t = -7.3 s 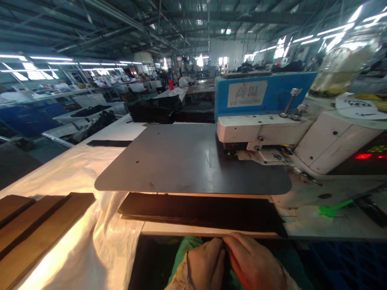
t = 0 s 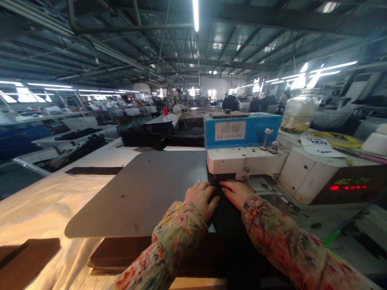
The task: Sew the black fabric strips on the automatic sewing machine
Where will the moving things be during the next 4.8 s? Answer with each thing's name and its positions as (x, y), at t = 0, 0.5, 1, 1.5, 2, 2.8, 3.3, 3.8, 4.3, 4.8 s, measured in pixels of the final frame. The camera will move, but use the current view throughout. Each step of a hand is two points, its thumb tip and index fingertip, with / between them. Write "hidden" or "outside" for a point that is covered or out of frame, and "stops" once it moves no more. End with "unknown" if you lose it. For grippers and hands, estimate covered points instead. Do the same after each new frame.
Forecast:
black fabric strip: (233, 240) (234, 239) (233, 236) (231, 231) (229, 224) (227, 219) (225, 214) (223, 207) (219, 196) (211, 182)

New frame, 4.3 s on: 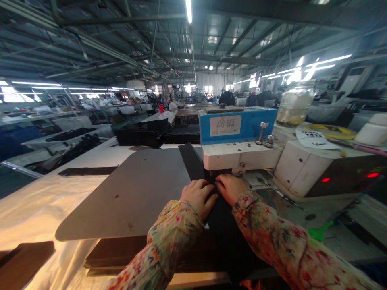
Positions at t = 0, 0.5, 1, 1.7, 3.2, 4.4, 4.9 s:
black fabric strip: (215, 192) (207, 179) (197, 172) (193, 163) (184, 225) outside (152, 263)
left hand: (217, 196)/(216, 188) (217, 196)/(217, 188) (217, 196)/(217, 188) (206, 186)/(211, 182) unknown
right hand: (218, 183)/(216, 182) (218, 182)/(216, 182) (218, 182)/(216, 182) (217, 181)/(217, 183) (216, 255)/(201, 236) (273, 270)/(269, 268) (271, 257)/(262, 248)

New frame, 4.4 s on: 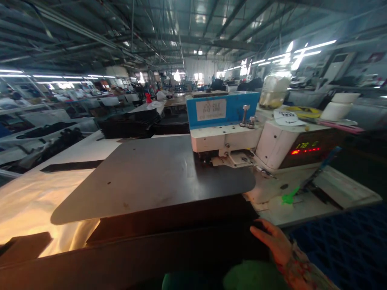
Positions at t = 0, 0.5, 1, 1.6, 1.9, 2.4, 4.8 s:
black fabric strip: (136, 259) (149, 234) (175, 224) (175, 223) (175, 222) (174, 222) hidden
right hand: (251, 228)/(249, 227) (250, 218)/(244, 214) (234, 227)/(226, 217) (228, 227)/(221, 221) (230, 224)/(221, 224) (226, 219)/(221, 220) unknown

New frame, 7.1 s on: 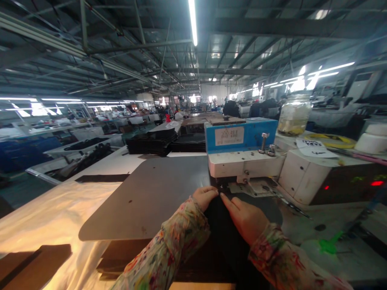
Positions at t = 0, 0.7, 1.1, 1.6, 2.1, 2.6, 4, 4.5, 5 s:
black fabric strip: (230, 246) (235, 242) (238, 242) (237, 241) (237, 238) (235, 235) (231, 222) (230, 219) (228, 213)
left hand: (217, 192)/(220, 195) (218, 196)/(219, 194) (221, 198)/(219, 193) stops
right hand: (233, 208)/(220, 195) (227, 195)/(220, 195) (225, 191)/(219, 190) stops

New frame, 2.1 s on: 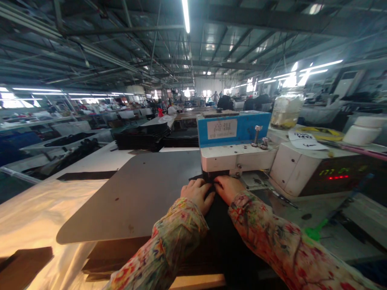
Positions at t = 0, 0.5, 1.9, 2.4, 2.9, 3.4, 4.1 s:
black fabric strip: (228, 232) (227, 228) (223, 216) (221, 213) (220, 208) (218, 203) (214, 192)

